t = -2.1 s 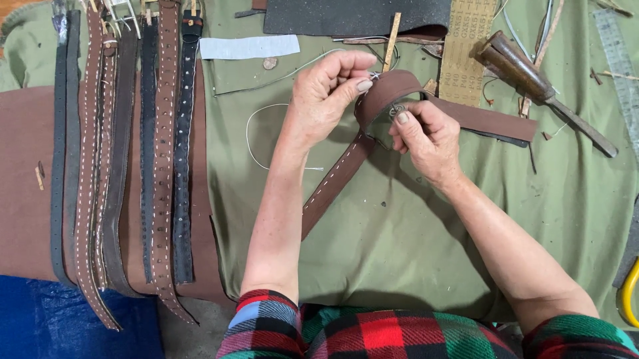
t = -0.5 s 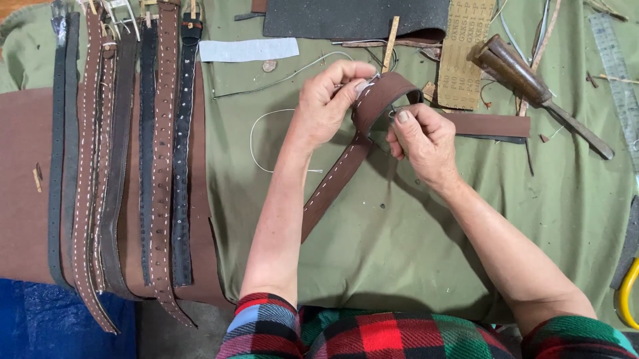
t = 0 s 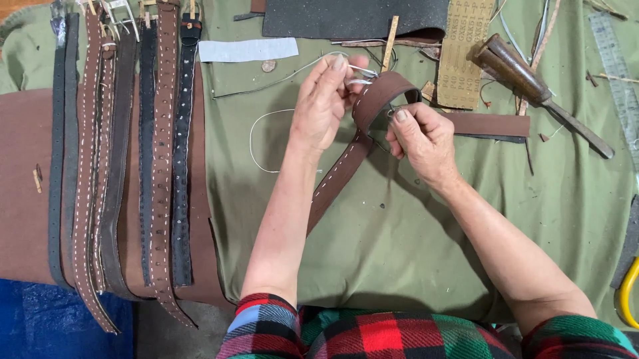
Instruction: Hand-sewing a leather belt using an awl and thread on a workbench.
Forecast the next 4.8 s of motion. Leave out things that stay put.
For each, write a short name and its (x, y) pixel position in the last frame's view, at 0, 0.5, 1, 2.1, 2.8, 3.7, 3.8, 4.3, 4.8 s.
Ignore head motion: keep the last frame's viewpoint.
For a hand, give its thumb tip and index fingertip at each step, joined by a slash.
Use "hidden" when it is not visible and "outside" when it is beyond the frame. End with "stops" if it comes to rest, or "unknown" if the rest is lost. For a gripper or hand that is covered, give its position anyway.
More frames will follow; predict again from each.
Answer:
wooden-handled stitching awl: (395, 115) (398, 112) (396, 112) (394, 115) (385, 123) (388, 121) (387, 121) (389, 117) (386, 122)
left hand: (343, 62)/(349, 73) (361, 77)/(360, 53) (353, 90)/(370, 83) (372, 81)/(377, 74) (344, 66)/(350, 68) (356, 70)/(358, 82) (356, 71)/(358, 82) (358, 94)/(354, 74) (345, 70)/(348, 77)
right hand: (399, 112)/(397, 133) (402, 110)/(400, 128) (399, 110)/(397, 128) (397, 111)/(390, 125) (388, 120)/(382, 136) (390, 118)/(389, 134) (390, 118)/(388, 135) (392, 116)/(390, 131) (390, 119)/(388, 137)

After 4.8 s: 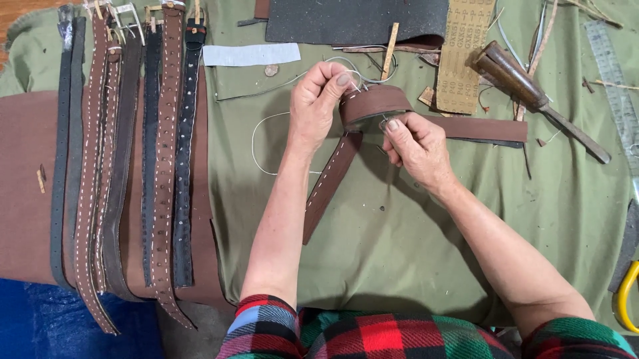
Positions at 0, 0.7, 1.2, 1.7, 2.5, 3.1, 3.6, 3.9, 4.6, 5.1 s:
brown leather belt strap, partly stitched: (374, 102) (379, 100) (380, 97) (381, 97) (381, 98) (383, 89) (383, 94) (384, 95) (380, 109) (386, 102)
left hand: (347, 75)/(350, 81) (362, 88)/(359, 92) (362, 86)/(356, 95) (363, 89)/(376, 80) (364, 85)/(376, 77) (365, 80)/(370, 84) (362, 80)/(366, 87) (362, 80)/(367, 87) (356, 78)/(361, 86) (361, 83)/(367, 88)
right hand: (391, 123)/(388, 140) (392, 121)/(389, 139) (394, 121)/(391, 134) (393, 122)/(391, 138) (393, 120)/(385, 140) (395, 113)/(388, 138) (395, 117)/(390, 133) (398, 121)/(395, 127) (398, 129)/(398, 139) (404, 123)/(402, 140)

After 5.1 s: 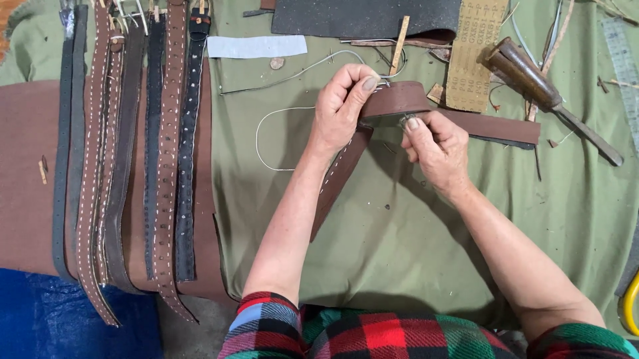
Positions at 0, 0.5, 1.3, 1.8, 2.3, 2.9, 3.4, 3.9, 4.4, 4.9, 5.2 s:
brown leather belt strap, partly stitched: (394, 99) (394, 100) (395, 100) (398, 96) (391, 93) (393, 95) (401, 103) (407, 111) (410, 122) (411, 135) (412, 127)
wooden-handled stitching awl: (406, 122) (405, 121) (405, 122) (405, 122) (399, 133) (400, 136) (397, 146) (407, 152) (418, 156) stops
left hand: (370, 79)/(376, 85) (373, 80)/(377, 86) (378, 86)/(394, 79) (377, 81)/(386, 87) (364, 83)/(370, 93) (365, 85)/(372, 92) (369, 93)/(371, 97) (380, 97)/(379, 100) (384, 100)/(382, 106) (385, 103)/(379, 112) (387, 108)/(387, 105)
right hand: (412, 121)/(409, 139) (408, 122)/(407, 138) (408, 123)/(401, 140) (409, 120)/(402, 138) (388, 135)/(391, 145) (389, 137)/(393, 144) (388, 146)/(391, 156) (396, 155)/(400, 160) (404, 158)/(414, 168) (409, 167)/(425, 177) (414, 163)/(419, 172)

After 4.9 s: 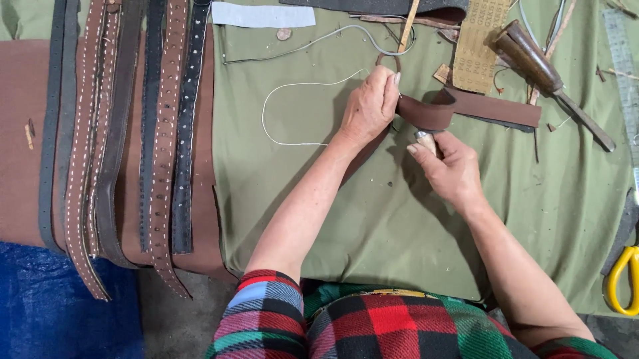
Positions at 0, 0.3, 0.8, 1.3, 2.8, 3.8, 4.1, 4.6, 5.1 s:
brown leather belt strap, partly stitched: (419, 113) (422, 103) (427, 96) (428, 94) (431, 87) (455, 103) (467, 101) (470, 104) (424, 83)
wooden-handled stitching awl: (426, 143) (428, 138) (429, 136) (431, 135) (440, 128) (445, 145) (446, 143) (434, 138) (424, 133)
white sewing thread: (271, 93) (272, 93) (273, 93) (273, 92) (275, 92) (289, 97) stops
left hand: (395, 78)/(388, 88) (398, 83)/(397, 80) (402, 84)/(406, 81) (421, 112)/(413, 76) (429, 113)/(418, 75) (435, 115)/(439, 107) (442, 113)/(446, 107) (441, 121)/(443, 113) (405, 88)/(410, 88)
right hand: (414, 147)/(430, 156) (420, 142)/(424, 151) (422, 136)/(425, 149) (422, 135)/(425, 147) (429, 138)/(440, 122) (490, 88)/(434, 82) (457, 88)/(432, 90) (453, 94)/(434, 99) (436, 118)/(410, 134)

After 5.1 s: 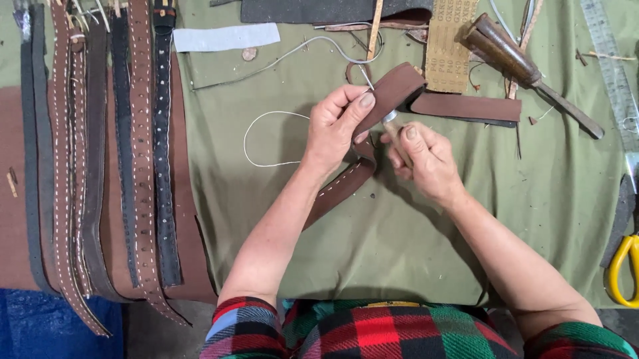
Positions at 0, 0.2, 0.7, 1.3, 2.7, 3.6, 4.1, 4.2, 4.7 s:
brown leather belt strap, partly stitched: (389, 92) (388, 93) (373, 88) (427, 106) (457, 95) (443, 99) (446, 98) (447, 97) (451, 95)
wooden-handled stitching awl: (397, 141) (398, 127) (390, 128) hidden hidden (426, 137) (427, 135) (427, 134) (434, 130)
white sewing thread: (255, 119) (252, 120) (258, 120) (285, 109) (292, 67) (292, 75) stops
left hand: (370, 98)/(377, 97) (370, 95)/(376, 93) (359, 88)/(361, 88) (384, 117)/(386, 106) (416, 85)/(425, 76) (402, 91)/(412, 78) (405, 96)/(414, 83) (409, 95)/(418, 80) (406, 102)/(413, 87)
right hand: (408, 125)/(384, 142) (401, 130)/(395, 142) (392, 138)/(391, 136) (398, 130)/(393, 68) (441, 87)/(404, 94) (423, 103)/(412, 83) (423, 103)/(404, 94) (422, 104)/(402, 100) (432, 94)/(416, 135)

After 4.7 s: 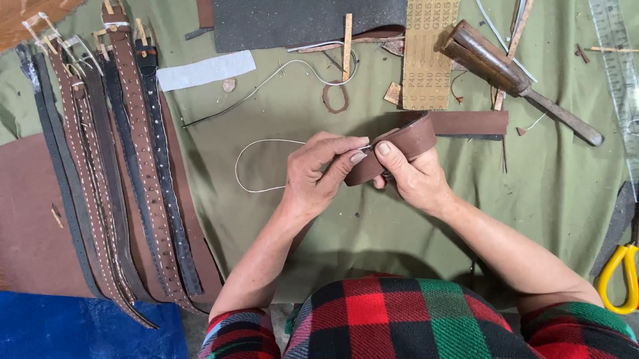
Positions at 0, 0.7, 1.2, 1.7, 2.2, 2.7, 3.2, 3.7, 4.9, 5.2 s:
wooden-handled stitching awl: (387, 178) hidden hidden (393, 180) (391, 185) (388, 186) (386, 187) (386, 191) hidden hidden
left hand: (358, 152)/(363, 138) (368, 157)/(372, 154) (367, 154)/(365, 154) (368, 161)/(368, 156) (364, 160)/(360, 155) (363, 158)/(356, 147) (374, 164)/(382, 154) (369, 166)/(375, 167) (351, 157)/(354, 143) (359, 166)/(354, 145)
right hand: (382, 145)/(372, 182) (377, 157)/(370, 194) (375, 161)/(373, 187) (383, 143)/(375, 182) (382, 150)/(367, 171) (379, 154)/(361, 137) (378, 156)/(362, 135) (376, 161)/(359, 146) (374, 156)/(360, 150) (374, 154)/(360, 146)

